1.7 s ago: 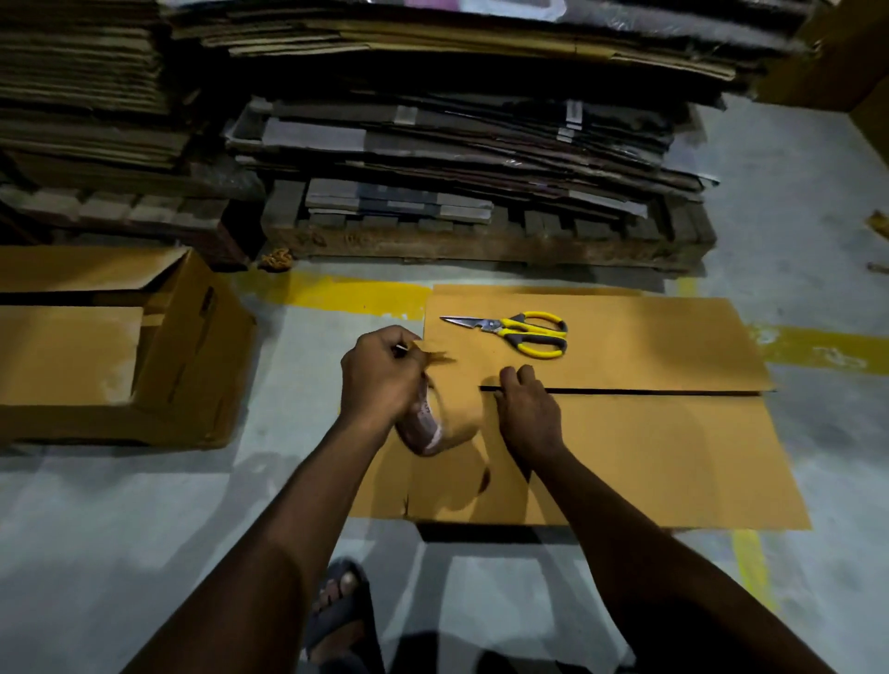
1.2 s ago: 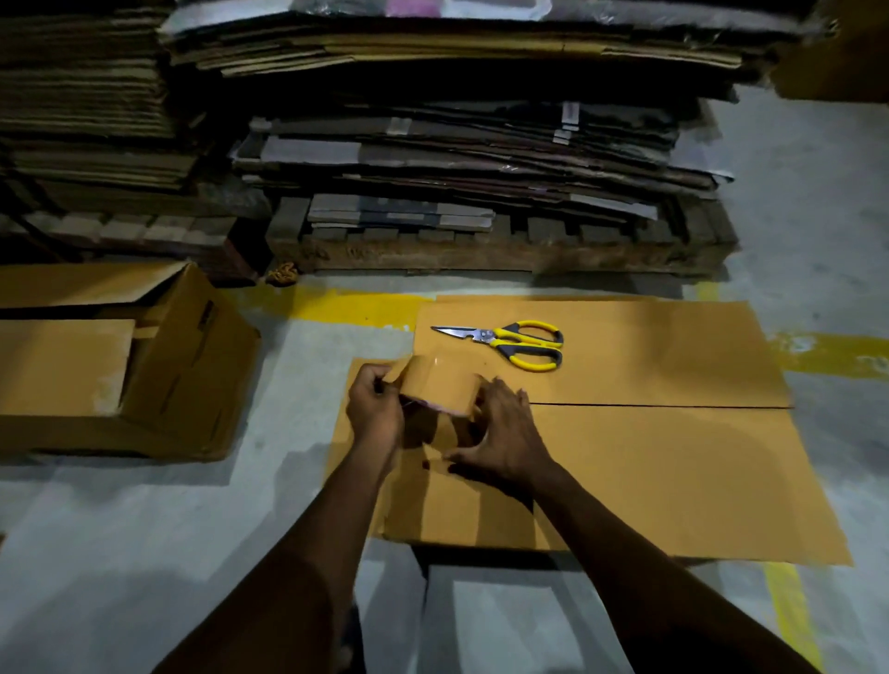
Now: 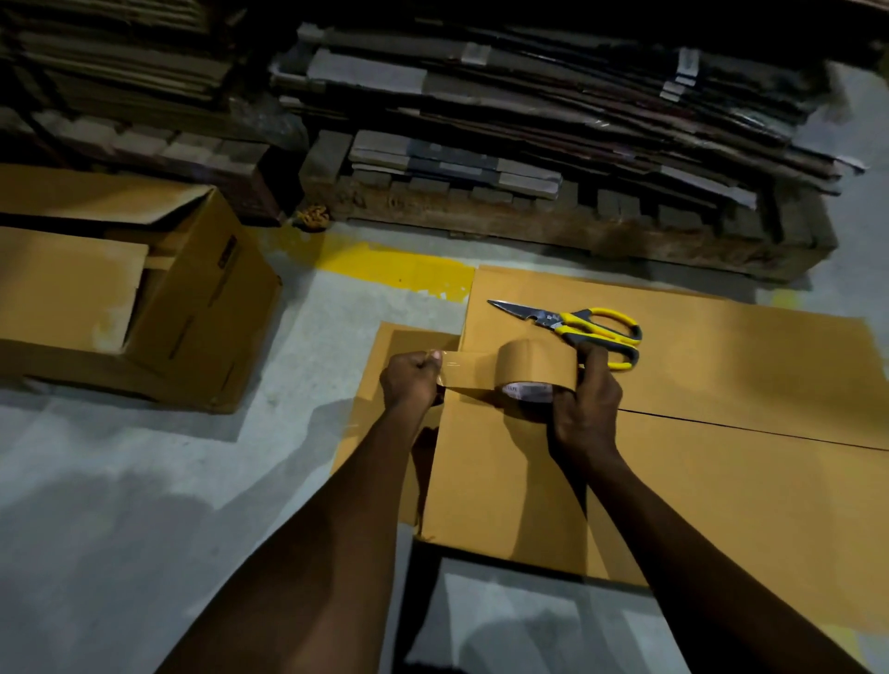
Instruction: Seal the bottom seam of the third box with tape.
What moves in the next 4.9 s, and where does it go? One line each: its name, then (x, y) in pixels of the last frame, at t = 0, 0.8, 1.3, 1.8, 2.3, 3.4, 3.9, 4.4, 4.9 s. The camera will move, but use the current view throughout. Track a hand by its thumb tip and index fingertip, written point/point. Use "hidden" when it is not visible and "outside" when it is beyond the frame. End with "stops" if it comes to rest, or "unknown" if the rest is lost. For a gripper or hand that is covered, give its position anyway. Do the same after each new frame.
roll of brown packing tape: (535, 370) (535, 375) (531, 377) (638, 397) (682, 401) (773, 421) (844, 442) outside (859, 485)
left hand: (437, 350)/(444, 364) (429, 383)/(427, 377) (506, 407)/(485, 351) (537, 420)/(509, 358) (611, 430)/(568, 366) (735, 456)/(703, 383) (712, 459)/(680, 388) (798, 492)/(767, 415) outside/(863, 448)
right hand: (557, 377)/(570, 342) (555, 383)/(567, 342) (553, 394)/(554, 333) (663, 413)/(670, 359) (687, 419)/(732, 368) (820, 447)/(861, 427) (888, 476)/outside outside outside

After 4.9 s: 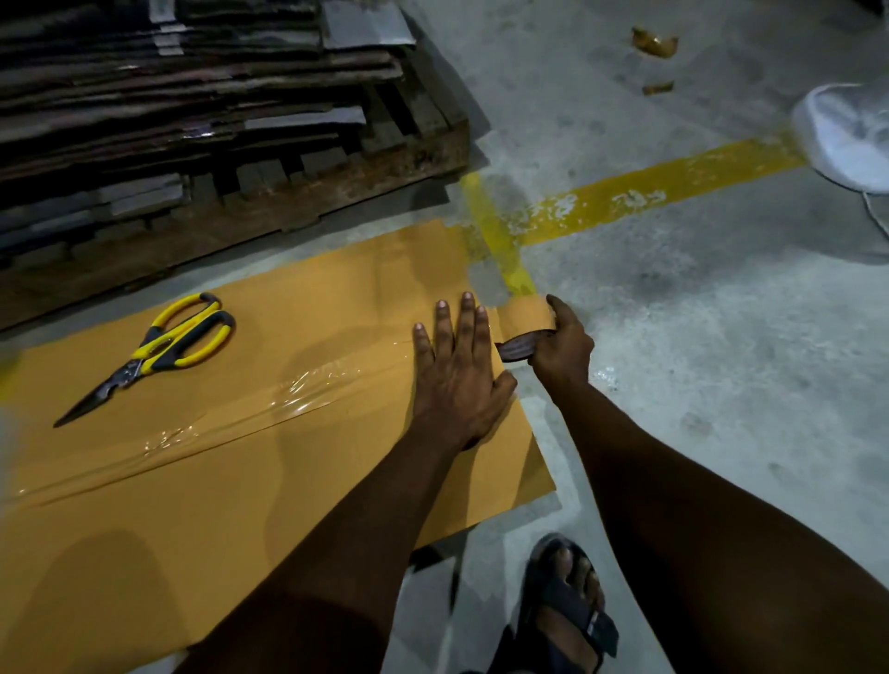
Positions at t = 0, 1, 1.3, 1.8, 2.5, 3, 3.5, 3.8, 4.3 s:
roll of brown packing tape: (525, 328) (522, 330) (522, 330) (522, 330) (506, 345) (516, 356) (532, 350) stops
yellow and black scissors: (157, 352) (157, 352) (135, 362) (379, 352) (580, 328) (588, 348) (589, 345) (590, 343) (599, 363)
left hand: (506, 367)/(475, 307) (78, 529)/(28, 489) (99, 514)/(68, 464) (349, 432)/(316, 383) (463, 355)/(465, 320) (449, 359)/(447, 332) (491, 291)/(498, 307) (503, 311)/(517, 323) (489, 301)/(519, 315)
right hand: (550, 339)/(548, 299) (182, 413)/(184, 351) (199, 377)/(185, 342) (401, 386)/(421, 352) (524, 328)/(527, 340) (539, 359)/(551, 350) (526, 354)/(550, 342) (526, 354)/(549, 342) (548, 363)/(552, 375)

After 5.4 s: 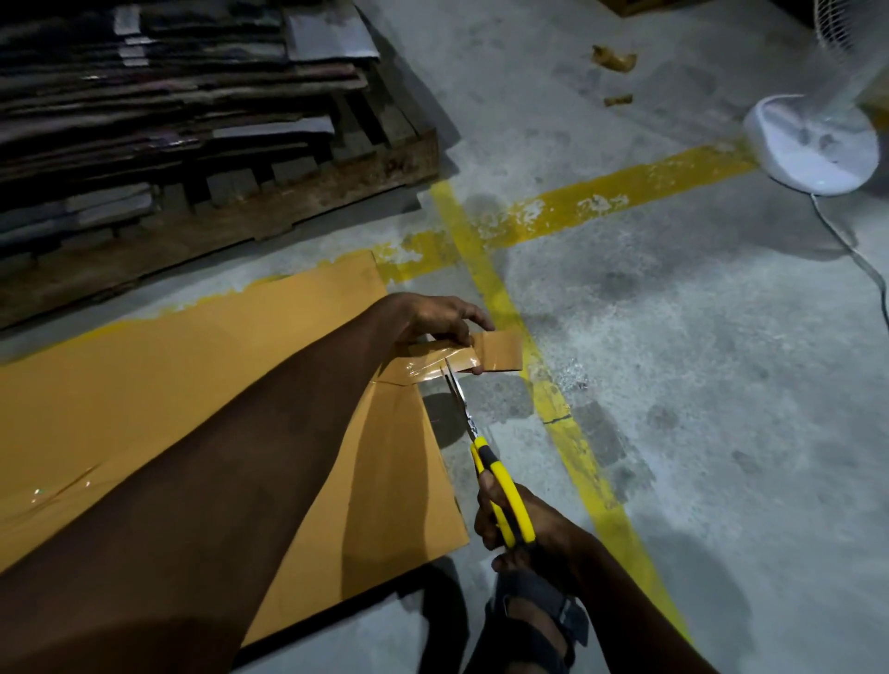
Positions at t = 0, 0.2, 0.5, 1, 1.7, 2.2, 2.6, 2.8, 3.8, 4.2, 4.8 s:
roll of brown packing tape: (497, 350) (498, 351) (501, 349) (498, 348) (373, 225) outside outside (29, 432) outside outside outside
yellow and black scissors: (488, 460) (483, 450) (482, 436) (484, 438) (499, 353) (261, 432) (251, 430) (260, 438) (482, 327) stops
left hand: (465, 342)/(488, 333) (464, 342)/(487, 335) (461, 337)/(487, 336) (466, 340)/(484, 330) (357, 259)/(363, 228) outside outside outside/(34, 412) outside outside (39, 503)/outside
right hand: (471, 470)/(478, 502) (468, 455)/(484, 499) (466, 439)/(485, 488) (467, 443)/(487, 478) (481, 359)/(489, 402) (276, 455)/(305, 451) (286, 442)/(296, 431) (288, 418)/(298, 409) (396, 373)/(413, 390) (385, 378)/(414, 368) (393, 362)/(431, 338)

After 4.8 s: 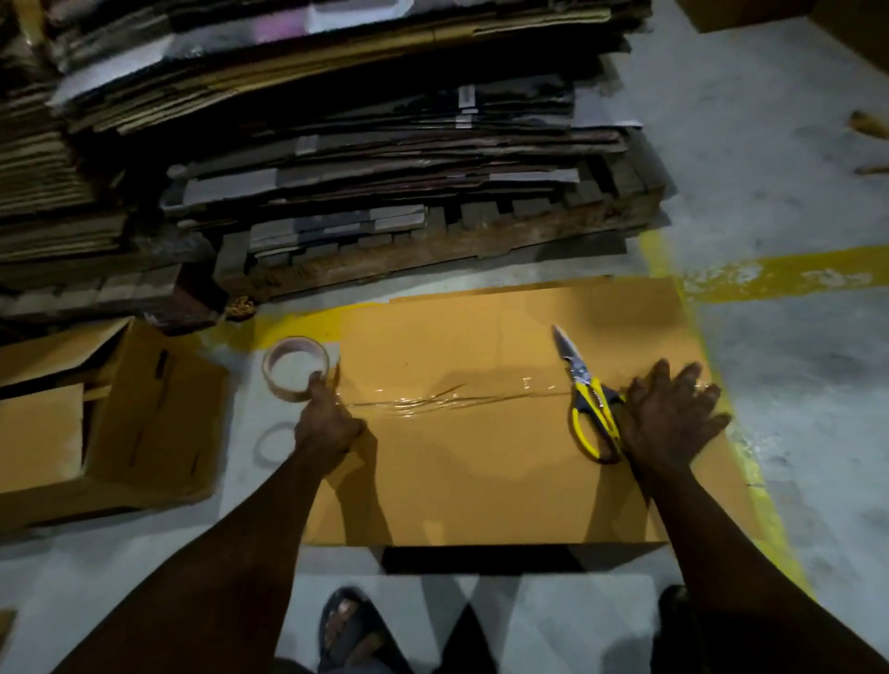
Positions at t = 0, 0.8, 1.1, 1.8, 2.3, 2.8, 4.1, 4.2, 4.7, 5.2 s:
roll of brown packing tape: (296, 368) (410, 358) (397, 365) (401, 399) (443, 368) (425, 335) (423, 329) (422, 328) (421, 377) (430, 417)
left hand: (375, 419)/(328, 373) (473, 424)/(424, 370) (449, 405)/(416, 366) (354, 430)/(379, 382) (386, 373)/(370, 387) (386, 313)/(382, 322) (451, 289)/(447, 282) (454, 297)/(451, 298) (456, 299)/(450, 302) (395, 354)/(407, 359)
right hand: (636, 389)/(666, 377) (540, 407)/(563, 372) (568, 384)/(605, 361) (412, 454)/(401, 356) (460, 387)/(459, 338) (425, 368)/(446, 323) (423, 329)/(428, 336) (426, 329)/(432, 345) (416, 386)/(416, 390) (430, 405)/(450, 433)

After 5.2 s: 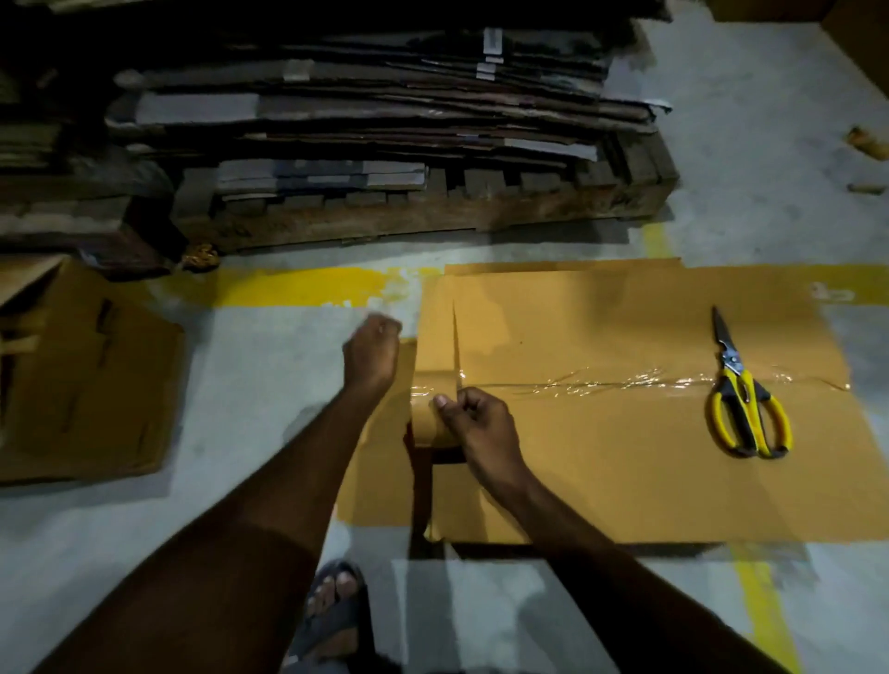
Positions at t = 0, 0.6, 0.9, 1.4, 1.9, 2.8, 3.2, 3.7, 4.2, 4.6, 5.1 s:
roll of brown packing tape: (436, 409) (432, 411) (422, 441) (417, 511) (409, 586) (420, 579) (416, 579) (416, 576) (415, 571) (415, 577) (418, 585)
yellow and black scissors: (742, 388) (742, 388) (742, 388) (742, 388) (742, 388) (742, 388) (701, 378) (593, 381) stops
left hand: (393, 333)/(406, 339) (435, 453)/(429, 426) (420, 433)/(418, 441) (429, 502)/(420, 486) (416, 552)/(413, 563) (430, 544)/(432, 563) (436, 542)/(425, 558) (422, 545)/(423, 550) (426, 547)/(422, 559) (425, 551)/(424, 567) (432, 568)/(433, 571)
right hand: (438, 396)/(456, 428) (473, 562)/(471, 488) (480, 556)/(472, 486) (454, 536)/(456, 460) (470, 527)/(459, 460) (572, 431)/(581, 386) (670, 436)/(662, 408) (443, 505)/(418, 455) (438, 357)/(435, 318) (443, 312)/(451, 275) (465, 553)/(420, 495)

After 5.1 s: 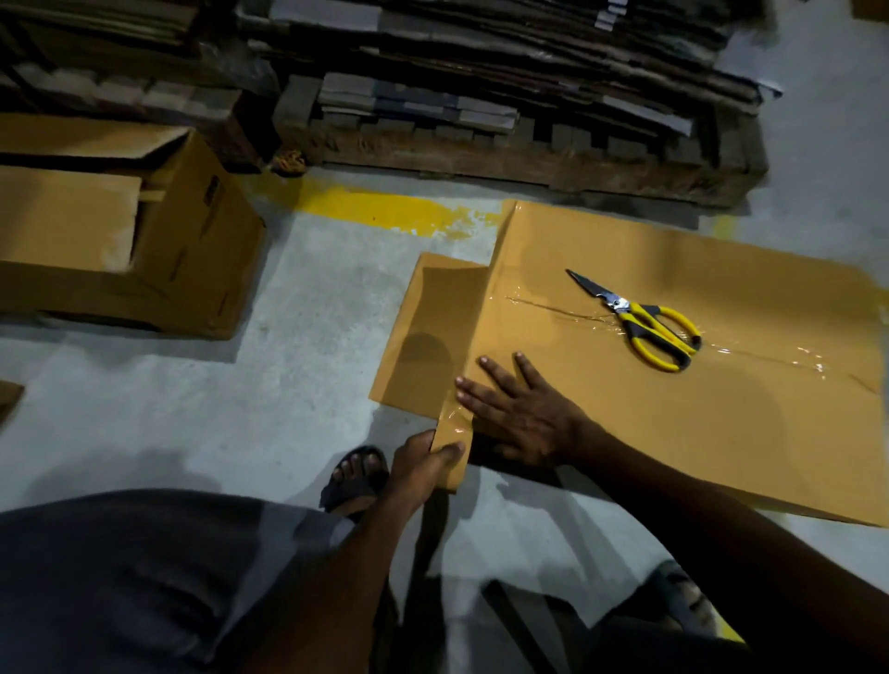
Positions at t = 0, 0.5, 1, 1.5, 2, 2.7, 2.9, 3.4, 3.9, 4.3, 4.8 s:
roll of brown packing tape: (450, 457) (443, 481) (434, 487) (427, 490) (428, 489) (428, 493) (429, 492) (401, 512) (370, 396) (435, 303) (379, 289)
yellow and black scissors: (640, 321) (640, 321) (631, 321) (541, 426) (558, 463) (518, 466) (519, 465) (529, 475) (564, 412) (585, 343) (593, 358)
left hand: (466, 445)/(463, 452) (457, 453)/(431, 440) (454, 455)/(450, 437) (445, 456)/(459, 438) (444, 455)/(459, 444) (441, 457)/(458, 448) (442, 457)/(458, 447) (420, 483)/(439, 486) (372, 367)/(426, 361) (421, 279)/(474, 268) (369, 266)/(425, 251)
right hand: (492, 446)/(463, 391) (494, 431)/(465, 394) (638, 363)/(640, 323) (558, 438)/(554, 406) (554, 482)/(551, 466) (510, 490)/(510, 458) (509, 486)/(513, 460) (523, 501)/(526, 468) (565, 422)/(575, 404) (593, 375)/(610, 360) (448, 410)/(482, 364)

